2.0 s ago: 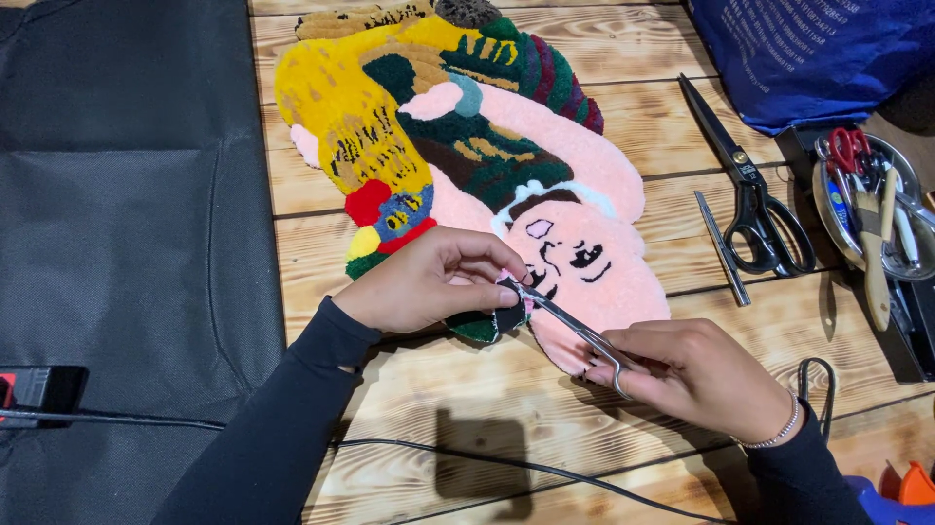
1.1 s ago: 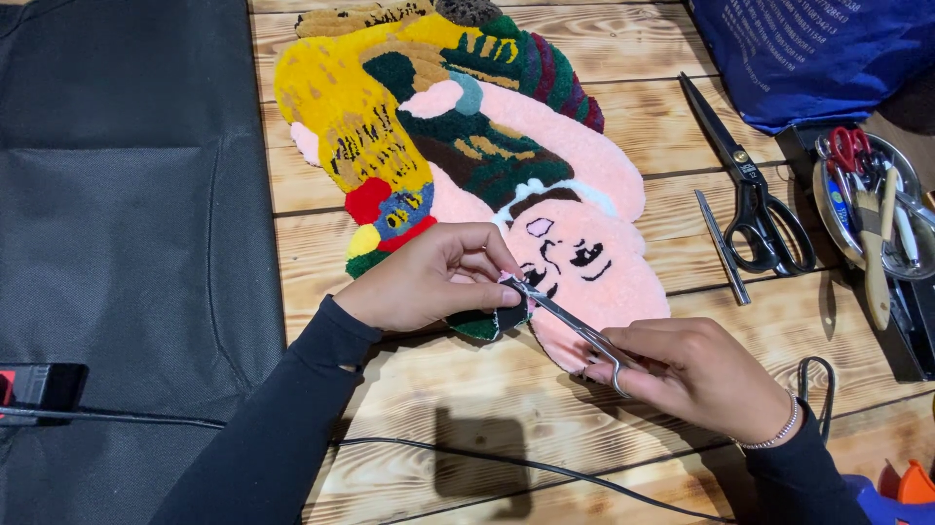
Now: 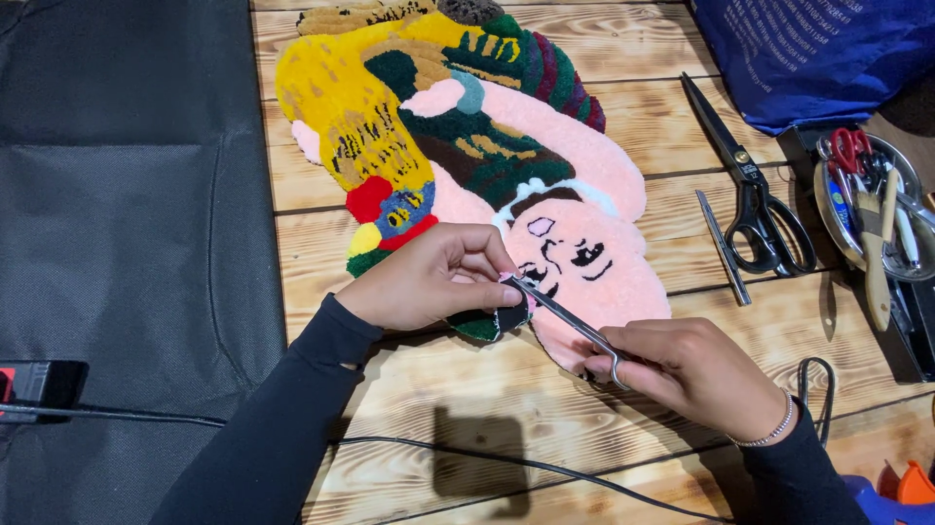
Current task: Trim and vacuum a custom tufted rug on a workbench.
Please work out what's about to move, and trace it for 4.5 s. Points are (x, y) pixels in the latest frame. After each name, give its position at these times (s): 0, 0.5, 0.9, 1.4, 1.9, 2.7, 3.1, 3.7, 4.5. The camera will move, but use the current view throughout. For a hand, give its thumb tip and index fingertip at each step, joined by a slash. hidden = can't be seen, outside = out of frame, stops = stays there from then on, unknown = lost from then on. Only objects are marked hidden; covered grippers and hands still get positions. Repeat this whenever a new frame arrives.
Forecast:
small silver scissors: (571, 321) (573, 326) (574, 326) (574, 326) (574, 328) (573, 327) (572, 327) (571, 325) (614, 284)
left hand: (510, 297)/(510, 285) (509, 301)/(513, 285) (511, 302)/(513, 289) (510, 303)/(513, 289) (511, 304)/(512, 290) (512, 308)/(512, 293) (513, 308)/(513, 293) (517, 311)/(518, 297) (494, 351)/(514, 331)
right hand: (610, 371)/(599, 337) (601, 386)/(588, 350) (617, 377)/(599, 342) (615, 380)/(589, 344) (610, 384)/(595, 348) (612, 379)/(594, 344) (605, 383)/(587, 352) (606, 378)/(589, 342) (610, 330)/(609, 316)

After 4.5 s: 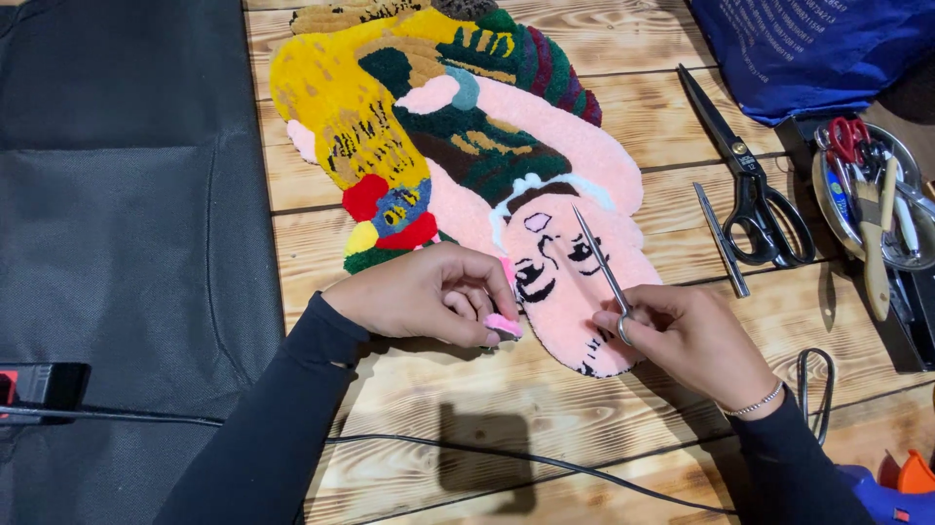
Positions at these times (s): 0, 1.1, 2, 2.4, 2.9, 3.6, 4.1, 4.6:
small silver scissors: (609, 277) (533, 192) (665, 318) (648, 328) (645, 329) stops
left hand: (487, 344)/(508, 324) (502, 365)/(503, 343) (562, 313)/(574, 293) (562, 321)/(570, 293) (562, 322)/(570, 285) (562, 325)/(570, 300) (561, 325)/(569, 304) (566, 328)/(573, 312)
right hand: (605, 323)/(604, 310) (527, 227)/(534, 236) (700, 376)/(701, 332) (688, 388)/(693, 341) (691, 385)/(693, 336) (686, 386)/(694, 337) (689, 384)/(692, 334) (676, 386)/(682, 339)

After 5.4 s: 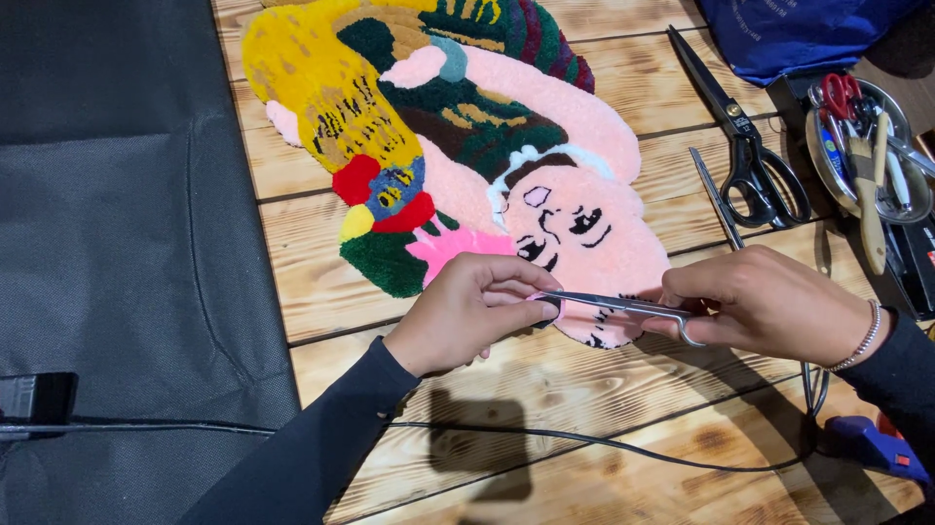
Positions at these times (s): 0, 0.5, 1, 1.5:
right hand: (680, 342)/(646, 302) (662, 354)/(645, 301) (686, 347)/(648, 296) (671, 350)/(639, 300)

